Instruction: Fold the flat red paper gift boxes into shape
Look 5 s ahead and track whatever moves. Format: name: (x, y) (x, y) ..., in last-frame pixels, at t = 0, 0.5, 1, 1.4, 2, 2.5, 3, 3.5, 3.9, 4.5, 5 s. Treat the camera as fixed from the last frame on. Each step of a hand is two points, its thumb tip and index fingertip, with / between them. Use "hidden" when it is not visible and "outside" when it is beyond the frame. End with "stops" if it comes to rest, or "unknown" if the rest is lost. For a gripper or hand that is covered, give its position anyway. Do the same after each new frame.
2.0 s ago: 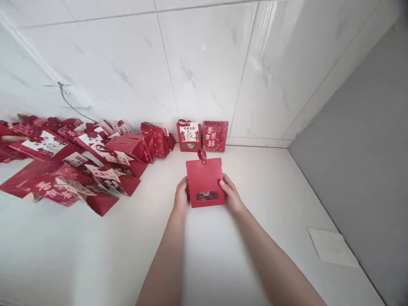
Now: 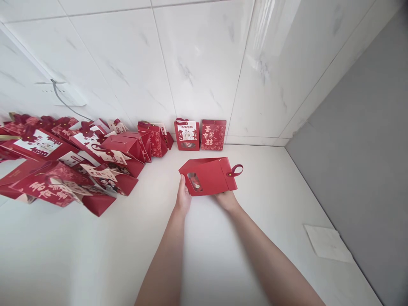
plain red gift box with window: (208, 177) (196, 163) (198, 167) (200, 170) (210, 188) (210, 186) (211, 182) (206, 170) stops
left hand: (183, 174)/(193, 169) (192, 176)/(193, 171) (190, 174)/(189, 166) (190, 176)/(193, 171) (212, 195)/(201, 177) (212, 192)/(200, 177) (210, 188)/(200, 176) (191, 177)/(196, 170) (189, 178)/(193, 169) stops

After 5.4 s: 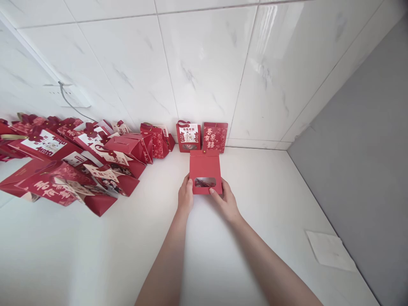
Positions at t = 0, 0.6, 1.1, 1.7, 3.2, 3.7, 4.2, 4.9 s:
plain red gift box with window: (205, 173) (203, 173) (204, 172) (204, 170) (204, 172) (208, 180) stops
left hand: (190, 179)/(194, 172) (196, 183)/(196, 170) (192, 181)/(203, 173) (195, 179)/(201, 171) (188, 179)/(197, 173) (206, 185)/(205, 181) (212, 192)/(207, 182) (210, 188)/(205, 182)
right hand: (212, 189)/(216, 175) (215, 195)/(210, 189) (211, 190)/(211, 175) (215, 188)/(212, 174) unknown

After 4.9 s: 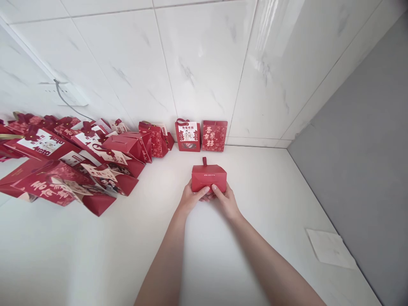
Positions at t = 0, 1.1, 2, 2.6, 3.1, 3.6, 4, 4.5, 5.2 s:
plain red gift box with window: (208, 179) (204, 170) (201, 170) (202, 169) (201, 169) (211, 173) (206, 170) (202, 170) (202, 169)
left hand: (210, 187)/(205, 181) (197, 182)/(193, 167) (192, 180)/(201, 171) (192, 180)/(201, 172) (192, 181)/(200, 171) (211, 195)/(200, 168) (189, 176)/(190, 167) stops
right hand: (214, 185)/(212, 183) (217, 191)/(218, 177) (211, 190)/(212, 174) (211, 189)/(211, 174) (216, 188)/(212, 174) (228, 183)/(214, 171) (216, 184)/(218, 171) (215, 185)/(213, 177) (214, 184)/(212, 178)

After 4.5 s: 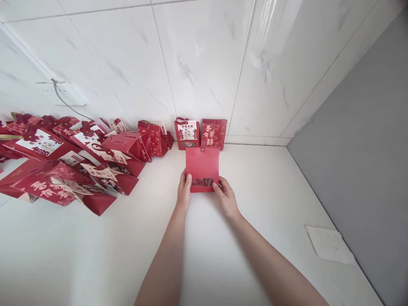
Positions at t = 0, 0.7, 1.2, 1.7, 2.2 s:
plain red gift box with window: (202, 169) (202, 168) (207, 180) (210, 184) (199, 191)
left hand: (189, 174)/(192, 167) (188, 174)/(190, 166) (198, 179)/(198, 176) (177, 176)/(176, 167) (182, 176)/(191, 172)
right hand: (215, 183)/(212, 175) (214, 183)/(212, 177) (223, 181)/(220, 176) (232, 180)/(221, 175) (210, 190)/(212, 179)

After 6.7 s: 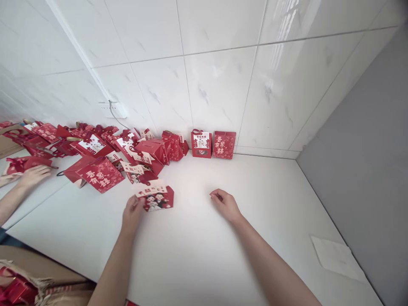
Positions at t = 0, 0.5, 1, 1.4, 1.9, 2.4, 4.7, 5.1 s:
red bride-and-groom gift box: (156, 197) (204, 167) (217, 173) (218, 175) (217, 177) (220, 185) (219, 182) (224, 176)
left hand: (145, 197)/(146, 195) (199, 176)/(196, 177) (203, 171)/(208, 166) (206, 172)/(212, 171) (203, 170)/(212, 171) (212, 178)/(214, 182) (202, 167)/(210, 173) (220, 177)/(217, 168)
right hand: (213, 195)/(211, 197) (215, 190)/(212, 185) (227, 181)/(227, 171) (228, 183)/(229, 175) (237, 181)/(234, 176) (234, 182)/(229, 182) (228, 181)/(226, 180) (232, 178)/(238, 169)

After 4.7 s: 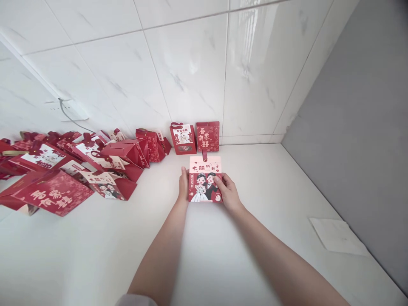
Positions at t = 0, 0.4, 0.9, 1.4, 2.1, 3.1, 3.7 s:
red bride-and-groom gift box: (205, 180) (210, 170) (204, 180) (206, 180) (214, 178) (211, 178) (205, 182)
left hand: (185, 166)/(195, 172) (207, 175)/(203, 165) (192, 179)/(198, 177) (209, 198)/(198, 169) (213, 199)/(200, 168) (195, 181)/(185, 166) (188, 179)/(192, 178)
right hand: (215, 177)/(213, 177) (220, 173)/(226, 162) (211, 203)/(212, 178) (215, 194)/(213, 175) (223, 186)/(227, 195) (217, 183)/(230, 163) (222, 182)/(217, 178)

